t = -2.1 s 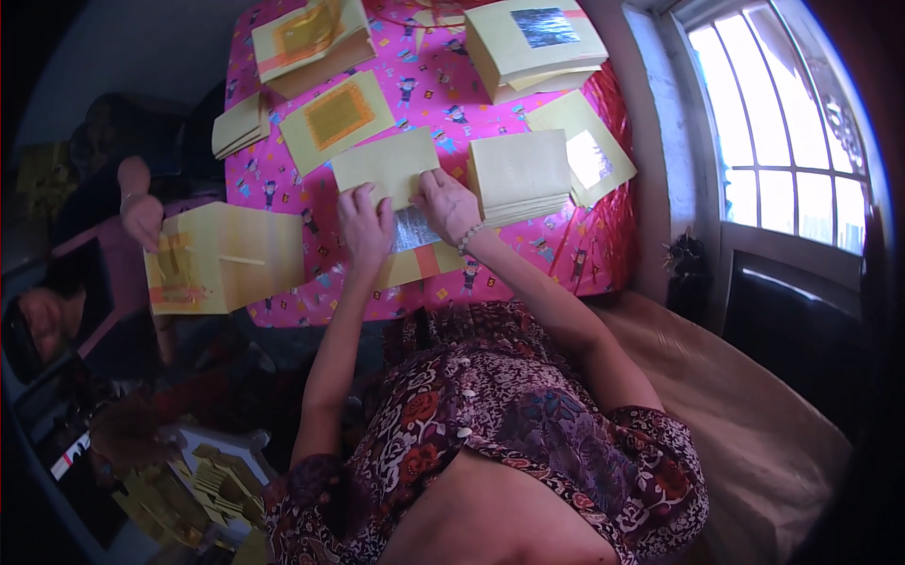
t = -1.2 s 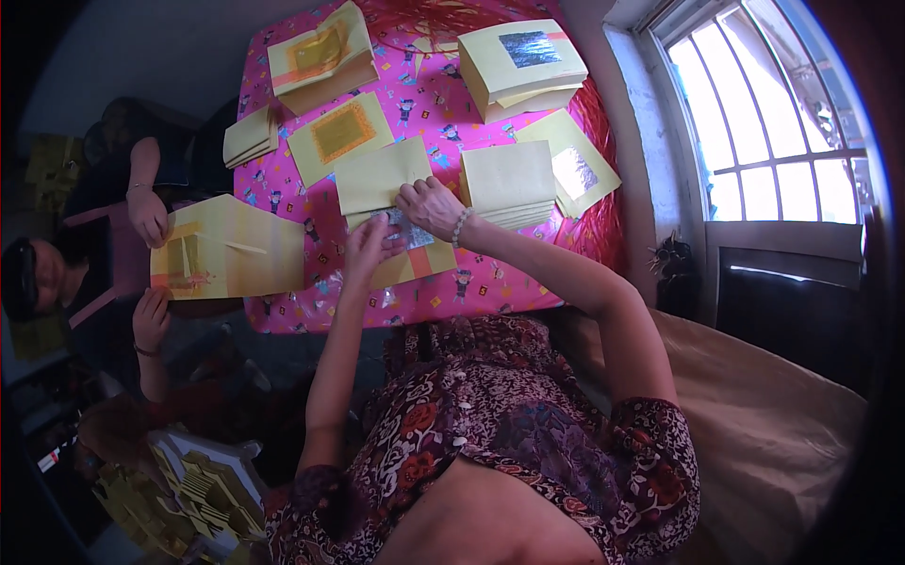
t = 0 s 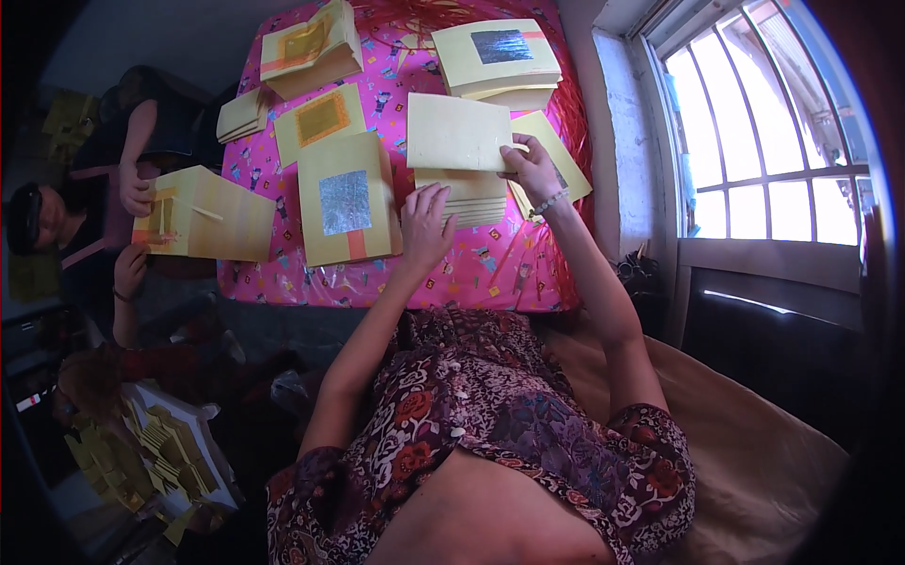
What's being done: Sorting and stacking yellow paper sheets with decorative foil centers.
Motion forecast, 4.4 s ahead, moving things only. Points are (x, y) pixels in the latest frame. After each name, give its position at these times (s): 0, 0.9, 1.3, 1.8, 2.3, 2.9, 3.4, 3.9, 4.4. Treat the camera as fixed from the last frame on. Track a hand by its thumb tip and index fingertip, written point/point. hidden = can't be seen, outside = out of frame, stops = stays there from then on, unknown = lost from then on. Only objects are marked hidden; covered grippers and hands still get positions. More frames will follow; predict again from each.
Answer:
folded yellow paper bundle: (458, 133) (461, 188) (465, 187) (463, 190) (460, 193) hidden hidden hidden hidden
stack of folded yellow papers: (467, 198) (467, 198) (468, 197) (445, 188) (368, 185) (341, 147) stops
left hand: (450, 214)/(440, 187) (459, 248)/(445, 222) (451, 209)/(409, 212) (456, 216)/(433, 229) (452, 209)/(430, 213) (473, 232)/(428, 212) (476, 240)/(429, 211) stops
right hand: (496, 147)/(502, 139) (495, 195)/(503, 185) (501, 195)/(509, 184) (462, 197)/(466, 156) (463, 205)/(490, 177) (478, 206)/(488, 179) (472, 219)/(459, 213) (464, 220)/(452, 214) (458, 217)/(448, 211)

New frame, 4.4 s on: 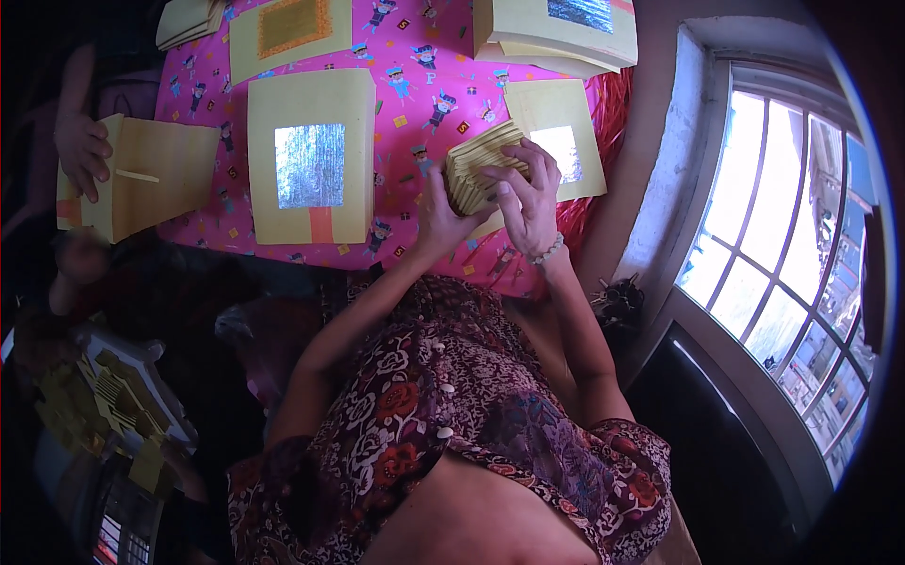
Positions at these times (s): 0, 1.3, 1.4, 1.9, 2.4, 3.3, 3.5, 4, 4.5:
folded yellow paper bundle: hidden (460, 145) (458, 145) (461, 136) outside (413, 46) stops
stack of folded yellow papers: (485, 169) (456, 162) (451, 163) (441, 164) (458, 171) (453, 176) (453, 175) (446, 173) (458, 172)
left hand: (498, 206)/(452, 158) (440, 159)/(412, 147) (429, 161)/(407, 144) (434, 157)/(403, 144) (438, 170)/(408, 155) (434, 173)/(397, 157) (431, 167)/(382, 158) (419, 158)/(379, 156) (418, 151)/(381, 137)
right hand: (500, 185)/(488, 171) (462, 207)/(473, 175) (466, 199)/(473, 174) (488, 172)/(488, 157) (434, 36)/(433, 28) (455, 166)/(479, 143) (455, 164)/(475, 149) (444, 163)/(470, 145) (484, 187)/(493, 181)

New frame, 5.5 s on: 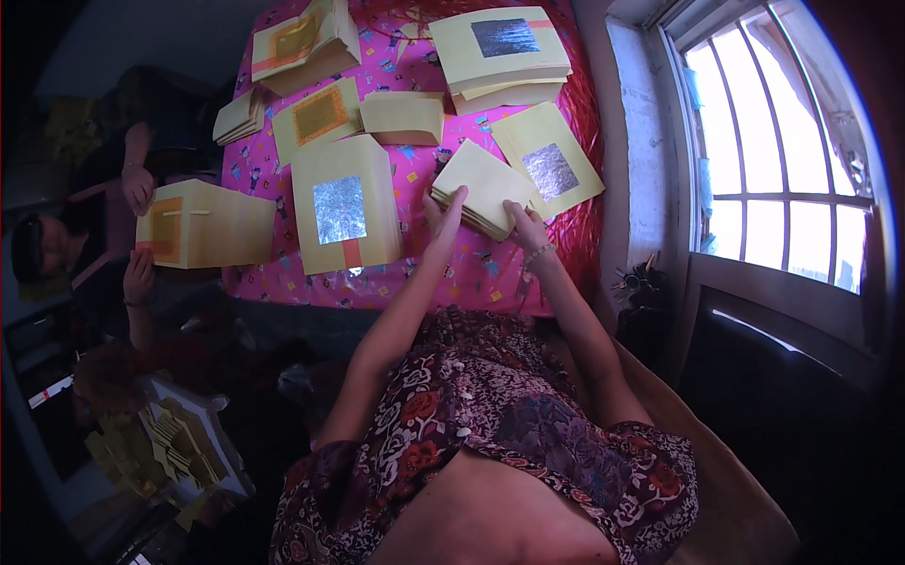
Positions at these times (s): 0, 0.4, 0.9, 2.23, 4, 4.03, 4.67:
yellow paper bundle with silver foil: (341, 205) (341, 205) (341, 205) (350, 200) (350, 198) (351, 198) (346, 176)
left hand: (462, 188)/(431, 184) (462, 187)/(415, 189) (467, 246)/(443, 224) (349, 267)/(342, 239) (326, 249)/(323, 219) (321, 242)/(319, 214) (319, 205)/(316, 202)
right hand: (507, 200)/(507, 207) (502, 198)/(507, 208) (537, 195)/(565, 185) (390, 254)/(400, 242) (390, 239)/(399, 231) (389, 239)/(398, 230) (388, 195)/(401, 190)

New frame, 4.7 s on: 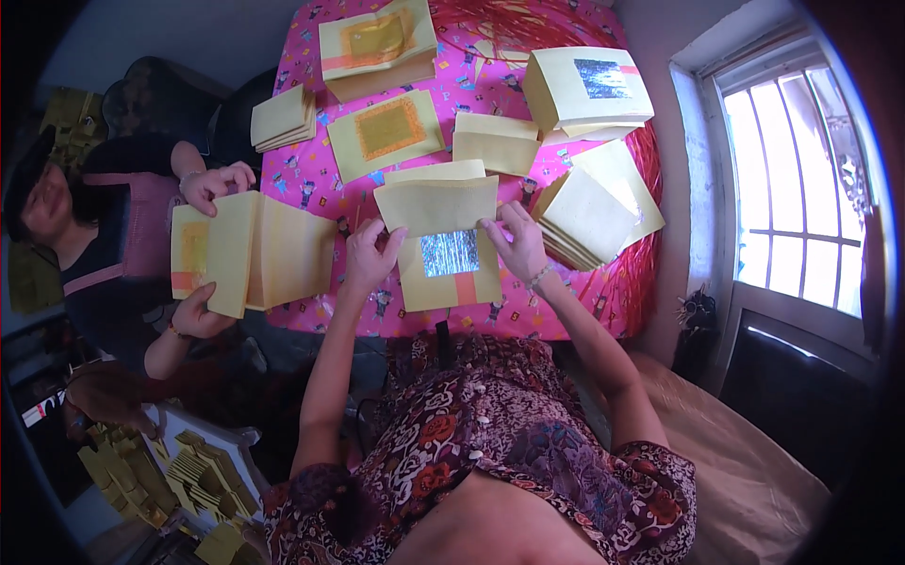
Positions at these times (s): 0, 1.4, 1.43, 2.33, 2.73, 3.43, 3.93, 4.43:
left hand: (403, 231)/(397, 227) (404, 236)/(393, 234) (405, 235)/(393, 233) (415, 224)/(418, 216) (442, 223)/(421, 207) (441, 231)/(426, 225) (439, 229)/(425, 225) (430, 227)/(422, 225)
right hand: (484, 226)/(495, 222) (487, 225)/(495, 226) (487, 224)/(495, 225) (481, 212)/(491, 210) (479, 212)/(490, 204) (467, 227)/(475, 225) stops

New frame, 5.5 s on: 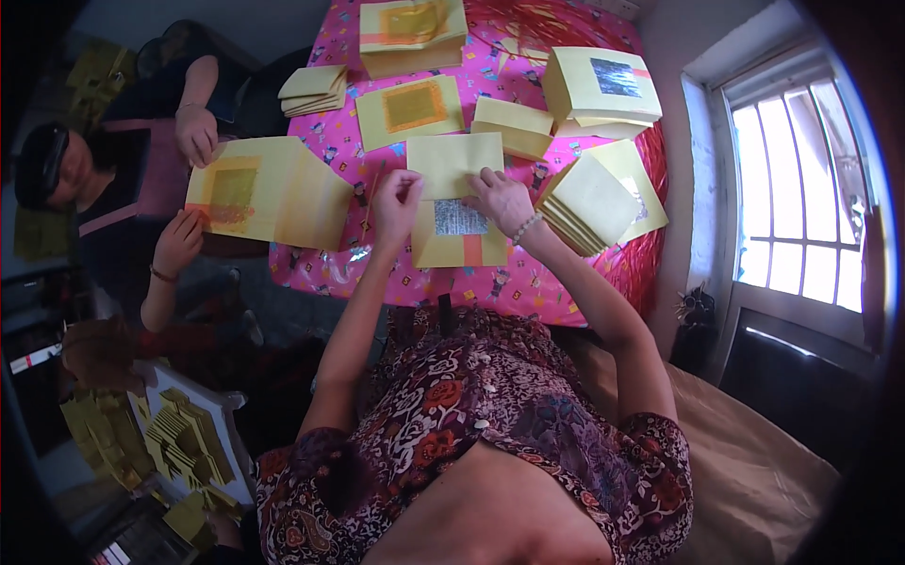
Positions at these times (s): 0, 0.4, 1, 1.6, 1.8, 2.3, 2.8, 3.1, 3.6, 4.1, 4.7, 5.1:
yellow paper bundle with silver foil: (454, 165) (459, 162) (553, 219) (543, 266) (546, 268) (543, 289) stops
yellow paper bundle with silver foil: (458, 212) (458, 212) (458, 212) (458, 212) (458, 212) (463, 203) (460, 194) (462, 200) (454, 198) (447, 204) (456, 189) (452, 175)
left hand: (421, 182)/(415, 179) (417, 175)/(400, 163) (476, 225)/(465, 197) (445, 258)/(440, 237) (446, 266)/(442, 240) (445, 267)/(444, 239) (442, 259)/(438, 231) (458, 259)/(450, 234) (443, 255)/(436, 224) (428, 228)/(428, 209) (424, 201)/(415, 192) (423, 198)/(405, 185)
right hand: (466, 201)/(475, 184) (464, 201)/(472, 183) (578, 236)/(582, 224) (561, 275)/(572, 267) (570, 275)/(584, 264) (494, 267)/(497, 247) (494, 250)/(502, 244) (503, 266)/(506, 247) (501, 233)/(504, 228) (459, 201)/(438, 165) (496, 208)/(496, 191) (491, 202)/(504, 202)

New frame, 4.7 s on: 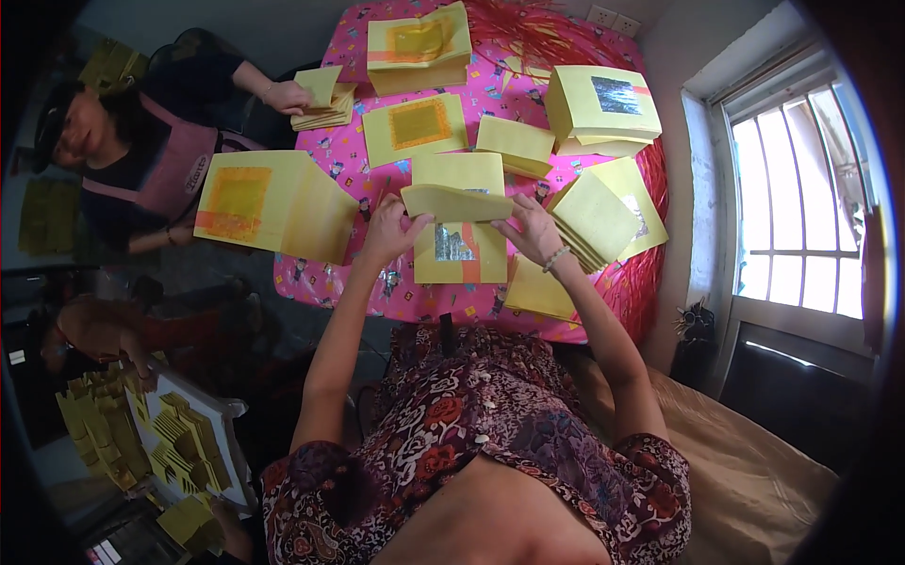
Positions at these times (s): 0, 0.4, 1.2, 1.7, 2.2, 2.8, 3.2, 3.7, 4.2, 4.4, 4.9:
yellow paper bundle with silver foil: (457, 203) (453, 192) (458, 195) (455, 197) (456, 191) stops
left hand: (428, 216)/(419, 208) (427, 214)/(410, 201) (423, 210)/(398, 194) (420, 206)/(396, 195) (424, 198)/(414, 196) (456, 209)/(430, 193) (455, 211)/(431, 193) (452, 216)/(426, 191) (435, 213)/(426, 191) (436, 217)/(427, 195) (429, 213)/(420, 194)
right hand: (497, 224)/(497, 207) (492, 218)/(505, 218) (496, 213)/(508, 224) (494, 214)/(508, 223) (492, 208)/(507, 214) (486, 205)/(490, 200) (473, 216)/(487, 205) (484, 221)/(494, 214) (473, 215)/(487, 202) (467, 218)/(481, 199) (468, 218)/(480, 195)

